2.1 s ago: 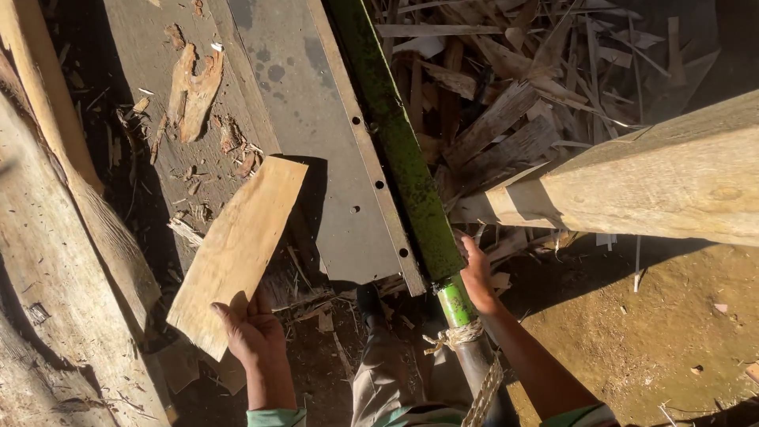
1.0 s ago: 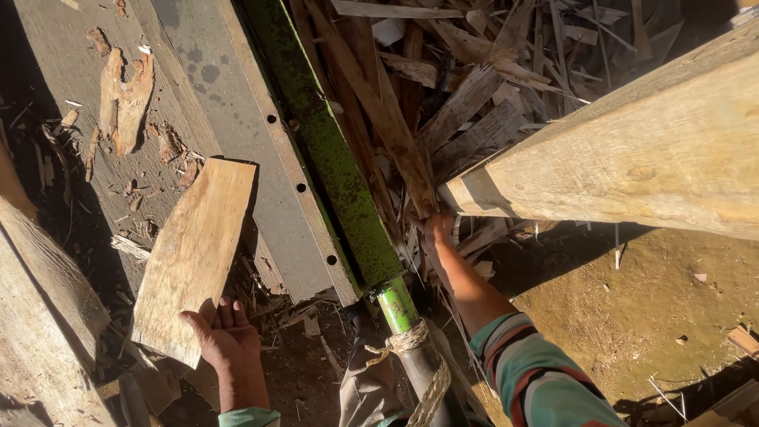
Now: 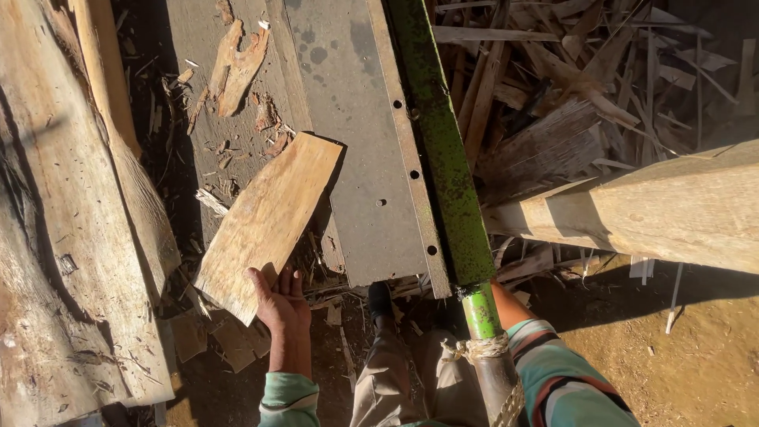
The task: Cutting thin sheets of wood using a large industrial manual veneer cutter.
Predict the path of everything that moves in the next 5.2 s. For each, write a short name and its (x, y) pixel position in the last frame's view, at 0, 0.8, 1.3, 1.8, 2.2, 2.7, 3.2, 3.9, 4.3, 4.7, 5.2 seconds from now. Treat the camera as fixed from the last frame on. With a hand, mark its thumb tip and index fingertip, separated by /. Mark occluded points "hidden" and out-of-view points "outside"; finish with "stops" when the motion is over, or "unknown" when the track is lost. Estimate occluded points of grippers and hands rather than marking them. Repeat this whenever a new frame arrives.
small tan wood veneer sheet: (268, 225) (265, 217) (262, 215) (268, 237) (330, 252) (337, 222) (350, 193) (363, 177) (365, 137) stops
green cutter blade arm with handle: (441, 160) (441, 160) (441, 160) (441, 160) (441, 160) (442, 215) (441, 217) (435, 216) (444, 200) (440, 196) (438, 194)
bunch of long brown veneer offcut strips: (480, 101) (482, 84) (485, 66) hidden hidden hidden hidden hidden hidden hidden hidden
left hand: (249, 276)/(267, 264) (244, 269)/(265, 263) (242, 268)/(263, 260) (240, 280)/(259, 269) (254, 235)/(273, 231) (318, 241)/(295, 213) (339, 232)/(296, 209) (357, 216)/(317, 183) (338, 165)/(315, 133) (342, 166)/(317, 138) (344, 168)/(320, 142)
right hand: (451, 225)/(459, 222) (497, 262)/(498, 257) (518, 267)/(512, 258) (495, 289)/(478, 265) (566, 413)/(522, 349) outside/(481, 399) outside/(474, 399) outside/(474, 386) outside/(496, 366) (459, 408)/(485, 351) (448, 392)/(470, 352)

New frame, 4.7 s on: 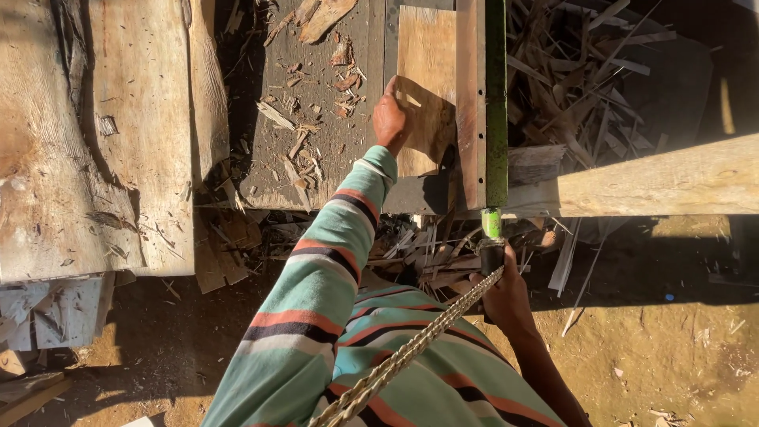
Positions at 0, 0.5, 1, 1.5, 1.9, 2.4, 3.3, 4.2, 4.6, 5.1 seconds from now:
small tan wood veneer sheet: (426, 90) (426, 91) (422, 91) (426, 92) (426, 92) (426, 92) (437, 96) (446, 84) (444, 69) (441, 64)
green cutter blade arm with handle: (489, 128) (481, 133) (484, 123) (483, 130) (523, 115) (501, 128) (528, 139) (529, 115) (517, 108) (517, 108)
left hand: (404, 103)/(392, 76) (405, 106)/(393, 79) (395, 107)/(383, 82) (472, 229)/(482, 215) (613, 308)/(566, 280) (556, 274)/(535, 263) (456, 145)/(410, 124) (432, 140)/(405, 119) (439, 138)/(411, 112) (437, 136)/(408, 111)
right hand: (474, 276)/(501, 236) (461, 273)/(481, 248) (483, 268)/(491, 248) (469, 277)/(484, 251) (515, 289)/(513, 266) (472, 281)/(476, 279) (496, 290)/(502, 268) (545, 271)/(516, 248) (493, 156)/(477, 150) (497, 145)/(505, 155)

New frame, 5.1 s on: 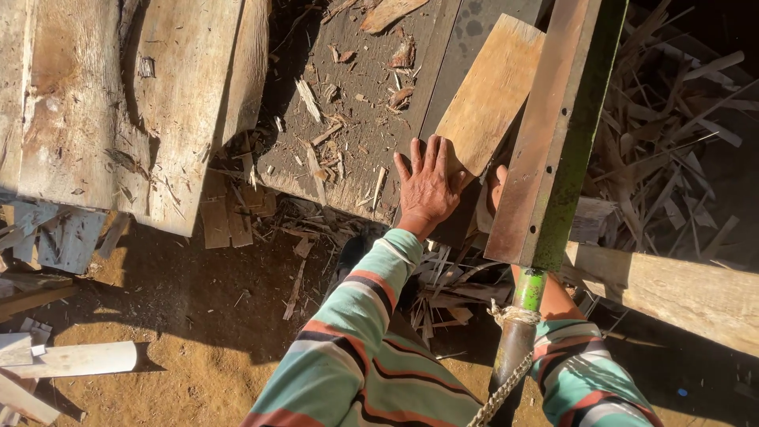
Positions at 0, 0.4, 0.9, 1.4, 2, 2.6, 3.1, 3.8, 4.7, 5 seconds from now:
small tan wood veneer sheet: (490, 97) (495, 105) (495, 114) (494, 113) (490, 107) (493, 111) (486, 195) (400, 255) (423, 224) (442, 180)
green cutter blade arm with handle: (557, 160) (557, 160) (557, 160) (557, 160) (557, 160) (557, 160) (557, 160) (557, 160) (557, 160) (555, 189)
short narrow veneer offcut: (484, 211) (478, 266) hidden hidden hidden hidden hidden hidden hidden hidden
left hand: (465, 170)/(442, 136) (479, 180)/(446, 139) (463, 189)/(421, 144) (463, 184)/(430, 161) (465, 194)/(438, 161) (461, 181)/(426, 150) (462, 265)/(454, 238) (402, 352)/(384, 299) (390, 260)/(394, 256) (414, 219)/(415, 209)
right hand: (531, 188)/(536, 202) (540, 238)/(544, 248) (480, 288)/(478, 274) (498, 281)/(486, 260) (479, 207)/(495, 197) (506, 168)/(505, 169) (508, 258)/(503, 247) (387, 349)/(390, 333) (428, 293)/(430, 278) (527, 398)/(509, 345)

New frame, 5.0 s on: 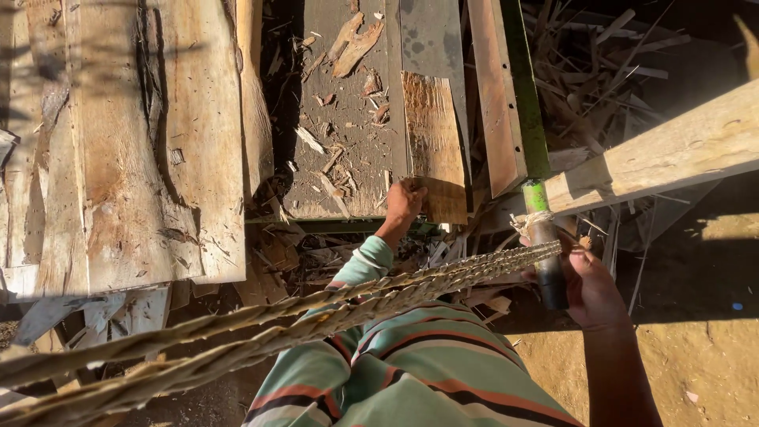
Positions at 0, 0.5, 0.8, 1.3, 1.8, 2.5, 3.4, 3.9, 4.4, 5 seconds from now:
small tan wood veneer sheet: (434, 147) (445, 99) (447, 101) (443, 105) (341, 119) (397, 174) (391, 149) (396, 151) (394, 145) (399, 132)
green cutter blade arm with handle: (518, 101) (500, 103) (509, 104) (482, 120) (504, 97) (515, 93) (514, 109) (511, 115) (505, 122) (512, 115)
left hand: (424, 189)/(422, 184) (431, 139)/(425, 140) (433, 138)/(427, 138) (429, 139)/(424, 135) (384, 162)/(378, 160) (378, 234)/(375, 218) (359, 175)/(357, 181) (379, 162)/(375, 165) (360, 166)/(380, 159) (365, 148)/(375, 147)
right hand: (570, 244)/(541, 228) (511, 254)/(520, 233) (517, 249)/(531, 228) (487, 259)/(490, 230) (507, 251)/(519, 245) (527, 269)/(537, 256) (515, 260)/(529, 251) (518, 259)/(530, 249) (515, 258)/(532, 243) (521, 255)/(535, 238)

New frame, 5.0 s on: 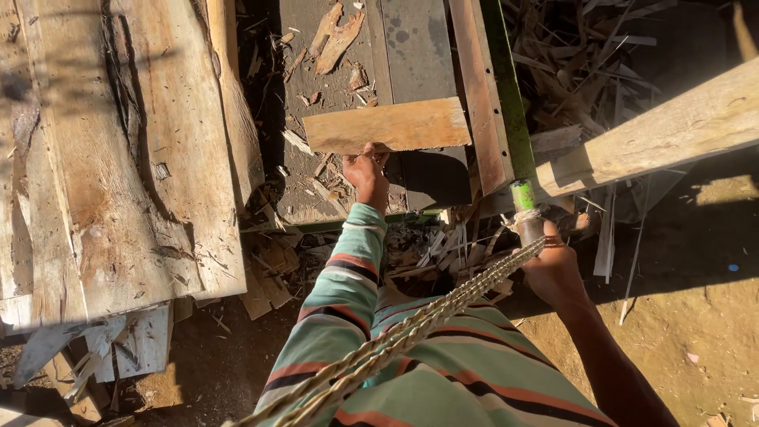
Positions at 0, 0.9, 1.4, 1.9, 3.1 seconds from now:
small tan wood veneer sheet: (387, 127) (364, 143) (408, 179) (429, 141) (433, 96)
green cutter blade arm with handle: (502, 104) (507, 101) (506, 97) (506, 97) (481, 107)
left hand: (353, 146)/(363, 143) (340, 152)/(305, 156) (401, 154)/(376, 150) (424, 190)/(416, 176) (423, 140)/(412, 118)
right hand: (519, 249)/(532, 230) (524, 249)/(536, 242) (472, 255)/(475, 234) (506, 211)/(496, 209) (503, 257)/(518, 224)

